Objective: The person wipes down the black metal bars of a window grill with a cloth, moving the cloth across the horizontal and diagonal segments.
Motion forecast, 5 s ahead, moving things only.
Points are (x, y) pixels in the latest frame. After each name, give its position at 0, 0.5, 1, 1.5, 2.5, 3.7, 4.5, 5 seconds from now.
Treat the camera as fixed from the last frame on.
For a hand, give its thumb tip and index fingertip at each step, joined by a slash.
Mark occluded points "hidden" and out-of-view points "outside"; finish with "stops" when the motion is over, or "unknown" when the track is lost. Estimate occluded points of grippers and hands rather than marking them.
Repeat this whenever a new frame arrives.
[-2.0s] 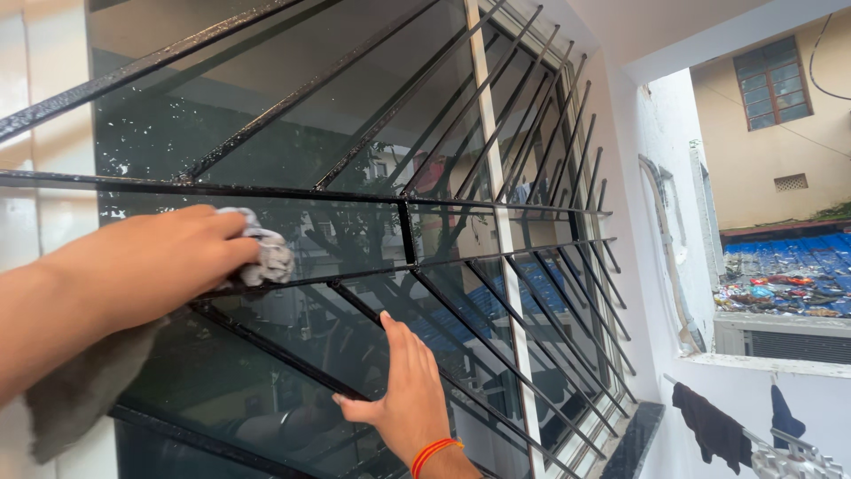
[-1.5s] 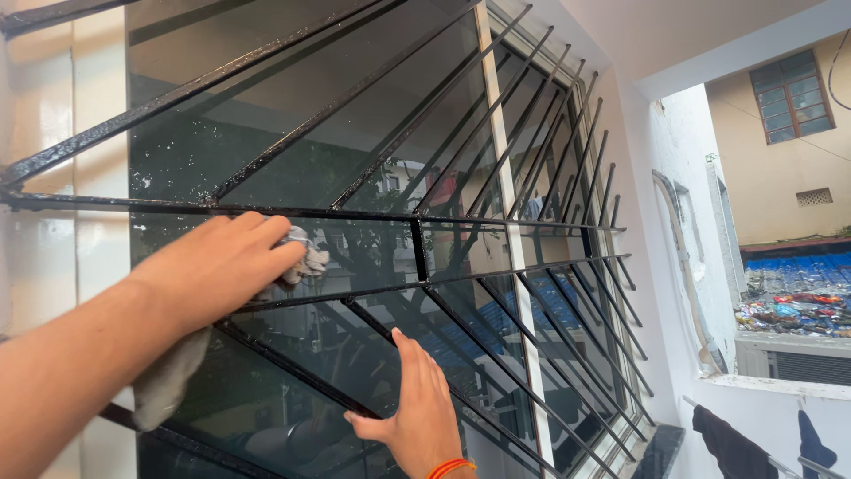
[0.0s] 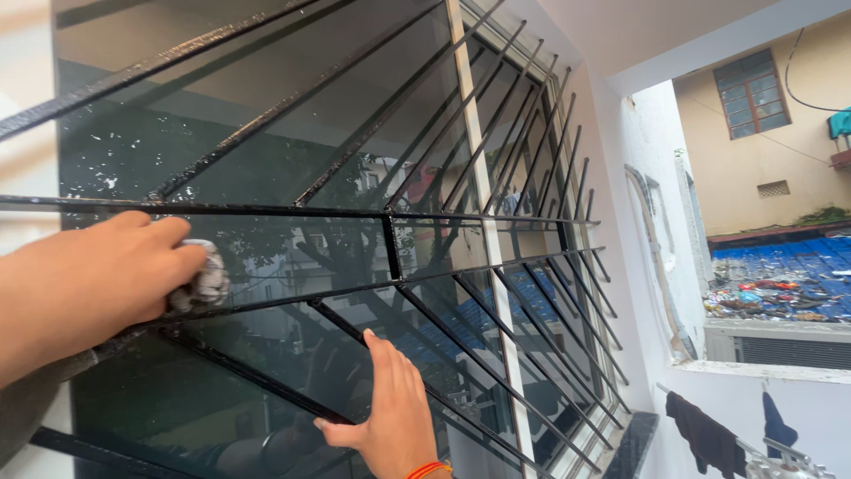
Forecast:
grey cleaning cloth: (199, 279) (246, 280) (345, 269) (375, 268) (208, 289) (391, 268) (250, 279) (317, 273)
left hand: (152, 305)/(192, 262) (201, 288)/(231, 269) (312, 271)/(329, 261) (352, 260)/(363, 255) (168, 305)/(190, 279) (376, 271)/(383, 254) (216, 293)/(235, 268) (289, 279)/(300, 261)
right hand: (323, 427)/(374, 332) (324, 429)/(376, 334) (329, 423)/(380, 330) (356, 383)/(372, 335) (324, 425)/(377, 331) (338, 420)/(387, 327) stops

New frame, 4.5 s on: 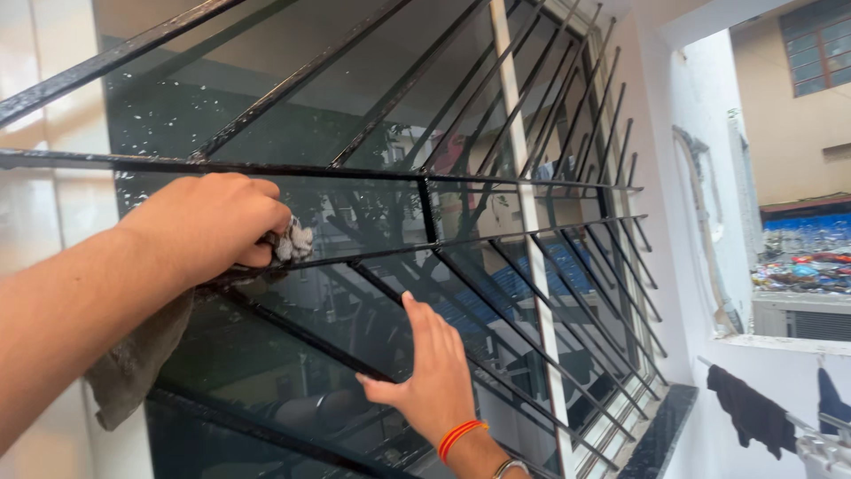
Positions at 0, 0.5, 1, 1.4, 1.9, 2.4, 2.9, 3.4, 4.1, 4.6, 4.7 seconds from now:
grey cleaning cloth: (289, 243) (351, 240) (407, 234) (380, 234) (283, 245) (339, 236) (336, 287) (379, 235) (257, 253) (343, 236) (352, 237)
left hand: (258, 256)/(274, 233) (325, 245)/(335, 228) (388, 233)/(390, 224) (352, 247)/(360, 235) (228, 254)/(254, 246) (311, 236)/(320, 228) (382, 220)/(386, 214) (350, 238)/(352, 232) (212, 261)/(241, 256) (309, 235)/(320, 232) (317, 233)/(327, 233)

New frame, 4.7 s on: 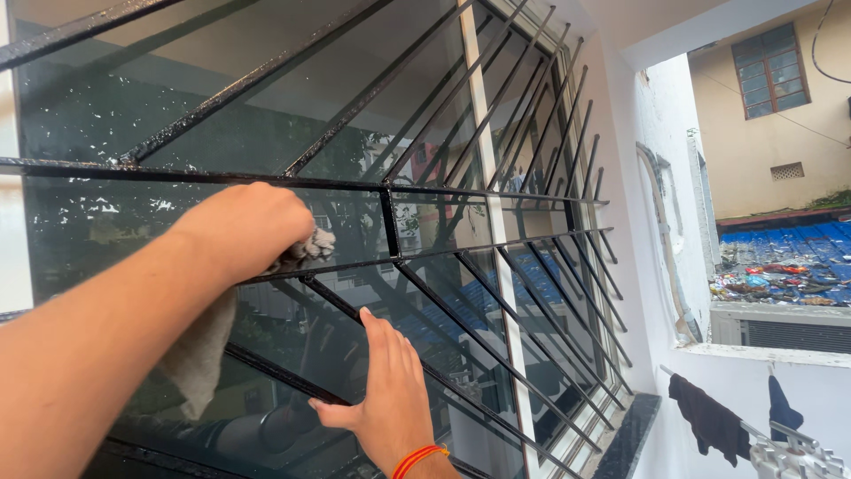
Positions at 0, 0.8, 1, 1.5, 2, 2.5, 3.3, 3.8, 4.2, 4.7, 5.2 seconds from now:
grey cleaning cloth: (308, 247) (376, 241) (370, 245) (239, 255) (209, 262) (292, 249) (334, 297) (328, 257) (222, 262) (197, 276) (350, 254)
left hand: (269, 243)/(280, 243) (352, 237)/(366, 235) (344, 240)/(361, 238) (200, 265)/(227, 247) (168, 267)/(203, 258) (262, 242)/(280, 246) (357, 236)/(376, 237) (300, 248)/(319, 252) (180, 258)/(209, 262) (169, 256)/(193, 260) (337, 244)/(345, 246)

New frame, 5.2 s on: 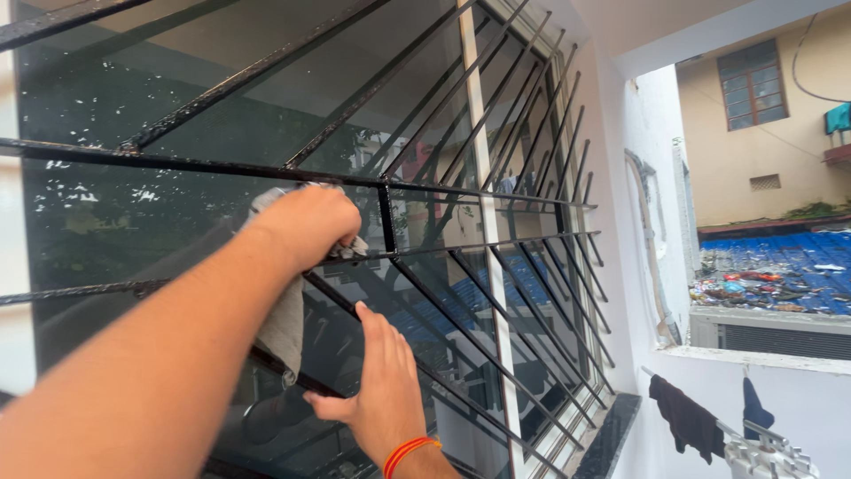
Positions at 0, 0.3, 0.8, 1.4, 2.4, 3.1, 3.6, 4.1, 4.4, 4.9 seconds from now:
grey cleaning cloth: (343, 249) (365, 246) (250, 262) (258, 245) (422, 347) (340, 318) (398, 348) (325, 317) (382, 364) (411, 356)
left hand: (330, 238)/(338, 241) (343, 236)/(360, 236) (224, 256)/(247, 250) (265, 225)/(263, 199) (284, 306)/(254, 232) (253, 309)/(228, 251) (243, 307)/(217, 272) (243, 307)/(225, 275) (239, 307)/(221, 272) (243, 302)/(219, 270)
right hand: (312, 403)/(367, 305) (314, 405)/(366, 305) (311, 403)/(366, 306) (312, 343)/(395, 268) (431, 358)/(436, 315) (368, 318)/(359, 290) (406, 343)/(410, 320) (330, 330)/(329, 289) (395, 366)/(391, 337) (413, 373)/(415, 343)

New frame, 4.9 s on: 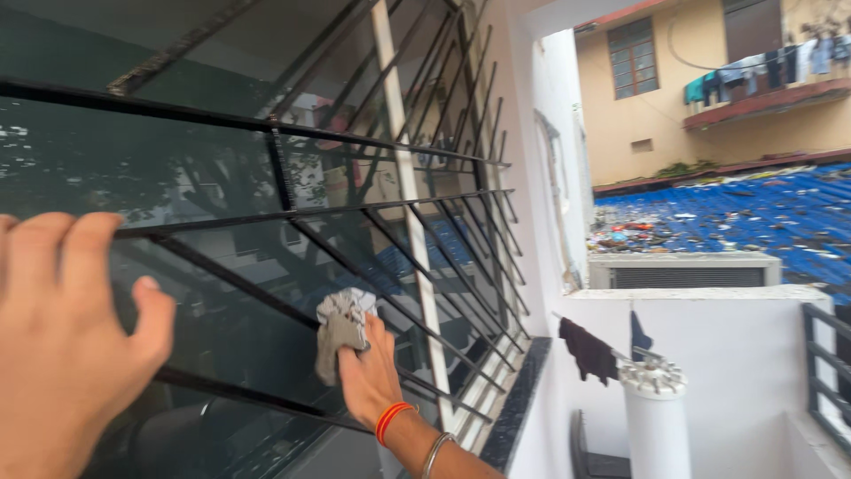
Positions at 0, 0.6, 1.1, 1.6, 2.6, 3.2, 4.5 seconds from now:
grey cleaning cloth: (342, 327) (303, 303) (342, 325) (247, 274) (287, 293) (367, 338) (397, 336)
left hand: (134, 278)/(97, 241) (147, 282)/(115, 232) (146, 277)/(115, 230) (136, 278)/(105, 245) (151, 277)/(113, 223) stops
right hand: (344, 343)/(346, 314) (321, 322)/(315, 296) (348, 334)/(346, 326) (245, 301)/(255, 263) (288, 311)/(294, 284) (374, 347)/(371, 330) (402, 341)/(402, 360)

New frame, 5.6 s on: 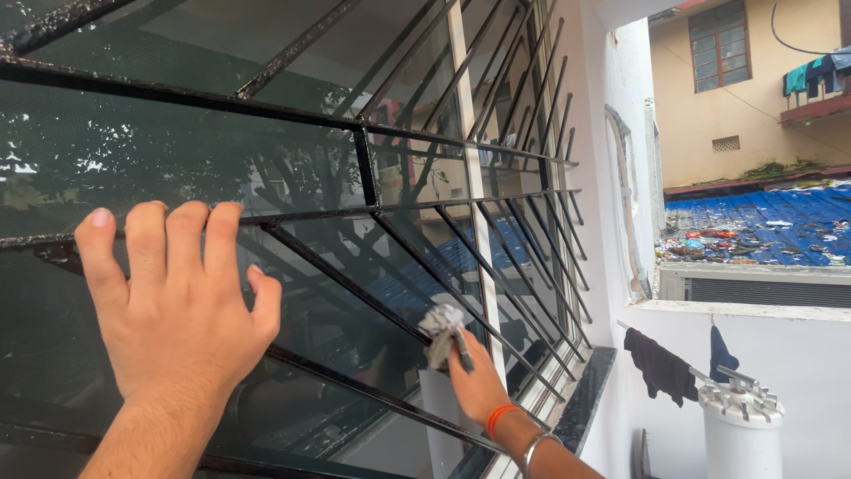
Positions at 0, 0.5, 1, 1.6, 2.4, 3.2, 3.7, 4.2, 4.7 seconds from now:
grey cleaning cloth: (443, 327) (345, 256) (408, 311) (364, 272) (436, 335) (350, 282) (438, 335) (317, 249) (439, 337)
left hand: (245, 265)/(215, 212) (246, 265)/(214, 212) (254, 266)/(226, 211) (245, 264)/(210, 208) (225, 269)/(195, 212) (224, 270)/(193, 214) (241, 259)/(212, 208) stops
right hand: (455, 343)/(446, 331) (358, 270)/(361, 256) (420, 326)/(416, 304) (377, 282)/(378, 269) (447, 345)/(431, 341) (361, 302)/(358, 275) (446, 333)/(440, 336) (324, 270)/(328, 241) (442, 345)/(437, 338)

